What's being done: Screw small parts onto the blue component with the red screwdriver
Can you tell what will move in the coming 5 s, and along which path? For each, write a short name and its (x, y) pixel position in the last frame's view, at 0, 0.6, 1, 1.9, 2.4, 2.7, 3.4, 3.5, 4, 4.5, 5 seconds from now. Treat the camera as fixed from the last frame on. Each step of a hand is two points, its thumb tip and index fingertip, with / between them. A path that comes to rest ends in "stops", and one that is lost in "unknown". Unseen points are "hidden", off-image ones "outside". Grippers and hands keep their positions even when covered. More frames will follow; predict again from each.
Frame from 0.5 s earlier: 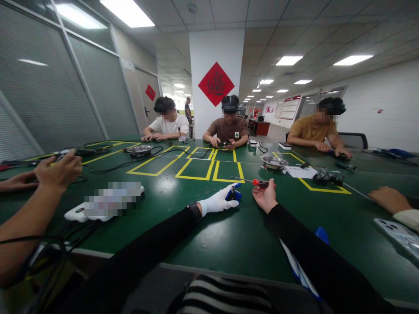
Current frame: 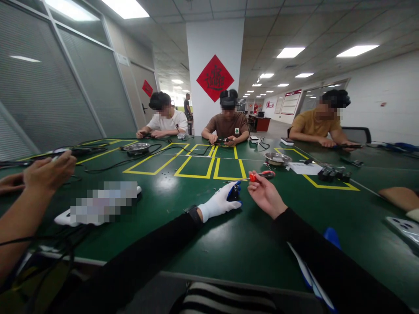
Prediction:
left hand: (241, 204)/(240, 182) (240, 204)/(243, 188) (241, 204)/(242, 190) (241, 204)/(239, 196) (241, 204)/(239, 196) (242, 204)/(240, 197) (216, 173)/(230, 174) (208, 169)/(228, 172) stops
right hand: (256, 175)/(257, 173) (256, 173)/(252, 175) (258, 176)/(254, 175) (246, 189)/(245, 184) (246, 190)/(244, 185) (247, 190)/(243, 186) (247, 190)/(243, 188) (247, 189)/(244, 187) stops

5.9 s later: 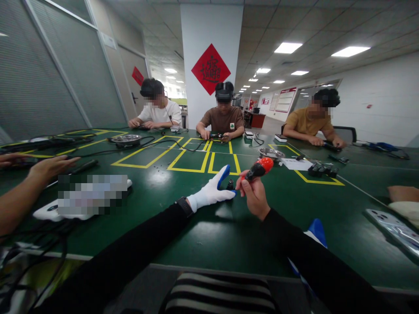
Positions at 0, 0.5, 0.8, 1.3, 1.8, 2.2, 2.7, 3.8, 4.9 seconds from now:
left hand: (231, 191)/(228, 167) (236, 196)/(238, 184) (236, 196)/(239, 185) (235, 198)/(238, 187) (235, 194)/(233, 194) (236, 194)/(234, 192) (237, 194)/(234, 192) (236, 194)/(234, 192) (236, 198)/(235, 190)
right hand: (243, 180)/(241, 176) (245, 179)/(242, 175) (243, 179)/(241, 175) (242, 181)/(240, 177) (241, 174)/(242, 169) (250, 170)/(249, 165) (248, 171)/(251, 167) (250, 170)/(248, 165) (245, 177)/(242, 174)

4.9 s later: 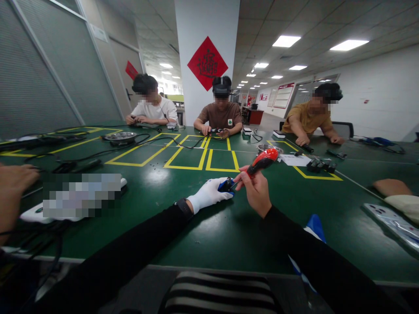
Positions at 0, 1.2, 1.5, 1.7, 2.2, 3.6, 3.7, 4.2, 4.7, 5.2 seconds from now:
right hand: (243, 173)/(240, 171) (241, 171)/(245, 171) (248, 170)/(248, 161) (244, 172)/(246, 165) (242, 174)/(246, 168) (245, 170)/(250, 168) (249, 169)/(250, 166) (245, 169)/(244, 172) stops

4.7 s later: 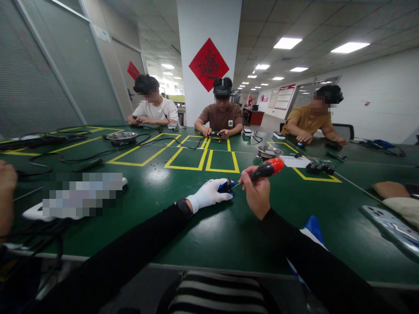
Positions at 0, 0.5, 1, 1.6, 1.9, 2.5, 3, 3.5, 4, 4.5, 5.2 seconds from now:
red and black screwdriver: (257, 173) (256, 173) (242, 166) (251, 168) (258, 175) (260, 181) (269, 183) (268, 174) (258, 176) (255, 177) (239, 179)
left hand: (234, 196)/(233, 190) (235, 194)/(231, 193) (233, 193)/(229, 192) (233, 194)/(231, 184) (233, 194)/(231, 184) (234, 198)/(232, 186) (234, 194)/(232, 187) (231, 197)/(232, 173) (229, 194)/(226, 165) (213, 171)/(204, 152) (208, 176)/(199, 169)
right hand: (244, 173)/(243, 176) (243, 173)/(243, 176) (238, 175)/(236, 168) (243, 173)/(241, 166) (244, 172)/(244, 181) (243, 175)/(243, 185) (254, 171)/(251, 182) (259, 165)/(255, 175) (258, 166)/(254, 171) (244, 173)/(248, 176) (236, 176)/(238, 176)

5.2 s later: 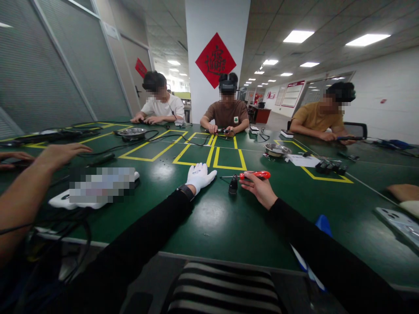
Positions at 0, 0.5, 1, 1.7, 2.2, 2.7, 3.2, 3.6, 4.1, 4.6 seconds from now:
red and black screwdriver: (247, 176) (245, 177) (248, 177) (255, 174) (257, 174) (258, 172) (257, 173) (250, 175) (242, 191) (245, 196)
left hand: (216, 172)/(206, 166) (216, 173)/(207, 168) (217, 173)/(208, 167) (223, 170)/(218, 153) (222, 169)/(216, 167) (224, 169)/(222, 162) (223, 174)/(225, 171) (219, 164)/(217, 168) (224, 166)/(228, 166) (236, 179)/(238, 178)
right hand: (245, 173)/(246, 173) (241, 175)/(242, 174) (245, 172)/(245, 173) (251, 169)/(252, 171) (254, 168)/(255, 171) (256, 167)/(256, 170) (254, 168)/(254, 170) (244, 178)/(244, 172) (247, 184)/(240, 183) (241, 182)/(237, 182)

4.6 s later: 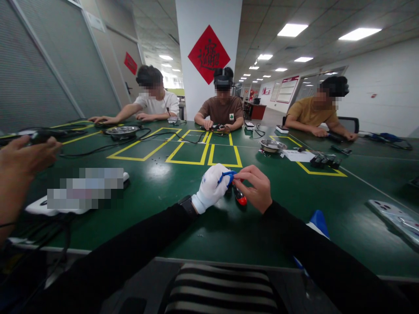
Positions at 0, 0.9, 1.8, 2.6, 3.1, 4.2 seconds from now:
red and black screwdriver: (239, 195) (239, 195) (239, 195) (238, 189) (250, 166) (260, 162)
small black component: (228, 190) (229, 180) stops
left hand: (230, 177)/(233, 176) (232, 191)/(235, 171) (229, 189)/(233, 169) (233, 194)/(230, 161) (234, 189)/(232, 163) (209, 155)/(219, 152)
right hand: (236, 180)/(232, 180) (236, 185)/(235, 186) (240, 177)/(239, 178) (235, 187)/(242, 187) (245, 167)/(248, 170) (262, 157)/(260, 158)

